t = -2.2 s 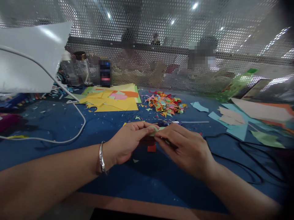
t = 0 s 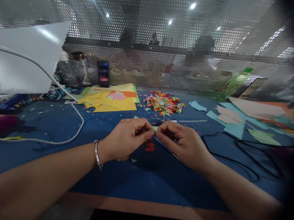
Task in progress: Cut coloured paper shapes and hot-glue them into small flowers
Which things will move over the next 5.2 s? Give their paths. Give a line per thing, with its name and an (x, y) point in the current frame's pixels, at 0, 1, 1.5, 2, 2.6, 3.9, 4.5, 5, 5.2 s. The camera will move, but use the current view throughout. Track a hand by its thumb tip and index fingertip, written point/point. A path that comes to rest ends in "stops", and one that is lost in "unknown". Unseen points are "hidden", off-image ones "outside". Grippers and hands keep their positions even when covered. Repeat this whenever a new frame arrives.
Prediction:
left hand: (155, 133)/(154, 138) (152, 135)/(152, 137) (150, 138)/(151, 136) (152, 129)/(144, 128) (155, 131)/(156, 132) (150, 137)/(153, 139) (156, 140)/(152, 143) (155, 144)/(152, 144) (149, 152)/(149, 146)
right hand: (156, 133)/(159, 140) (155, 133)/(157, 139) (154, 136)/(155, 141) (158, 137)/(154, 133) (157, 134)/(156, 135) (156, 134)/(155, 135) (154, 134)/(158, 138) (155, 135)/(161, 138) (159, 131)/(164, 135)

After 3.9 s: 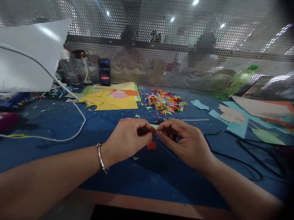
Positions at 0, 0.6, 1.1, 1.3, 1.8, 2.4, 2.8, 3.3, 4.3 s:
small light green paper cutout: (155, 129) (156, 132) (157, 133) (161, 130) (158, 131) (157, 131) (158, 131) (158, 130) (157, 128)
small orange paper cutout: (152, 145) (152, 145) (152, 145) (152, 146) (156, 131) (157, 133) (155, 134) (156, 131) (153, 129)
left hand: (152, 135)/(155, 137) (158, 138)/(154, 141) (157, 142)/(153, 142) (151, 150)/(151, 144) (148, 136)/(153, 137) (158, 130)/(151, 125) (156, 128)/(150, 124) (157, 131)/(152, 124) (154, 124)/(149, 122)
right hand: (158, 132)/(157, 133) (157, 132)/(160, 136) (158, 133)/(163, 136) (161, 129)/(166, 133) (162, 133)/(163, 136) (161, 134)/(161, 136) (160, 134)/(159, 133) (161, 131)/(159, 132) (159, 130)/(159, 127)

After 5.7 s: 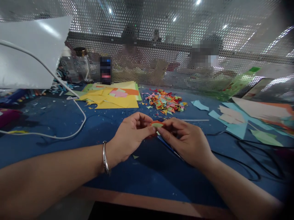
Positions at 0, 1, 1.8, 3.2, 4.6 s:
small light green paper cutout: (157, 125) (158, 131) (150, 120) (147, 112) (148, 113)
small orange paper cutout: (155, 123) (160, 126) (152, 115) (148, 107) (149, 108)
blue hot glue gun: hidden hidden (177, 124) (212, 99) (194, 115)
left hand: (158, 128)/(151, 123) (158, 130)/(161, 126) (148, 121)/(152, 115) (146, 112)/(146, 106) (144, 113)/(150, 107)
right hand: (158, 129)/(158, 133) (161, 127)/(159, 129) (181, 126)/(185, 129) (206, 111)/(202, 115) (177, 125)/(186, 135)

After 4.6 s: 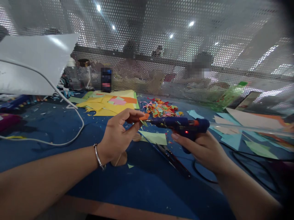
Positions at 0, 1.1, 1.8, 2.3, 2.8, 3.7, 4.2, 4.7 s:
small light green paper cutout: (143, 122) (143, 123) (143, 122) (145, 131) (154, 137) (153, 136) hidden hidden
small orange paper cutout: (144, 117) (143, 116) (144, 117) (147, 127) (149, 132) (152, 139) stops
blue hot glue gun: (185, 126) (186, 126) (181, 123) (172, 130) (169, 128) stops
left hand: (139, 122)/(145, 117) (140, 122)/(142, 116) (144, 124)/(141, 115) (148, 133)/(146, 125) (152, 136)/(148, 130) (154, 140)/(151, 137) (153, 140)/(151, 137) (152, 140)/(151, 138)
right hand: (171, 135)/(179, 145) (172, 134)/(183, 147) (168, 129)/(181, 143) (170, 129)/(183, 138) (153, 142)/(153, 133) (156, 142)/(154, 145) stops

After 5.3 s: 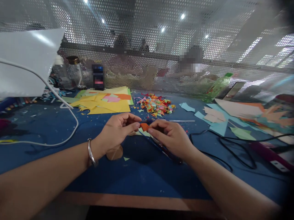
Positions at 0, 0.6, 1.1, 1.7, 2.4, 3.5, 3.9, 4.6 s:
left hand: (143, 125)/(142, 123) (144, 125)/(142, 125) (146, 126)/(141, 125) (148, 127)/(141, 126) (148, 129)/(142, 126) (146, 130)/(141, 124) (147, 130)/(142, 125) (147, 132)/(143, 125)
right hand: (147, 130)/(148, 135) (148, 133)/(147, 137) (146, 136)/(146, 139) (146, 135)/(146, 137) (147, 134)/(147, 136) (147, 131)/(147, 133) (148, 131)/(146, 128) (151, 130)/(149, 131)

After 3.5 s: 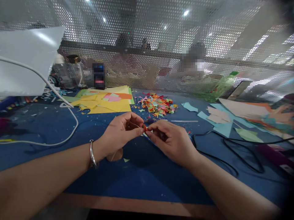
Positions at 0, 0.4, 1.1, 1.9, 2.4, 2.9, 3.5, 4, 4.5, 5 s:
small light green paper cutout: (144, 133) (146, 133) (148, 134) (142, 134) (138, 129) (135, 124) (133, 124) (133, 123) hidden hidden
small orange paper cutout: (145, 128) (145, 128) (148, 130) (141, 129) (139, 123) (136, 119) (134, 118) stops
blue hot glue gun: (157, 120) (157, 120) (157, 120) (157, 120) (163, 124) (165, 122) (179, 105) (175, 112) (167, 120) (166, 122)
left hand: (146, 130)/(142, 124) (148, 131)/(143, 125) (148, 133)/(144, 126) (137, 126)/(138, 122) (134, 123)/(135, 123) (131, 119)/(132, 118) (131, 118)/(129, 111) (131, 117)/(127, 109) (131, 118)/(129, 112) (132, 119)/(130, 115)
right hand: (148, 132)/(147, 134) (149, 132)/(147, 128) (152, 131)/(150, 132) (150, 134)/(147, 135) (167, 128)/(171, 128) (164, 127)/(168, 127) (177, 107)/(180, 116) (164, 119)/(172, 131) (158, 128)/(165, 136) (159, 130)/(165, 138)

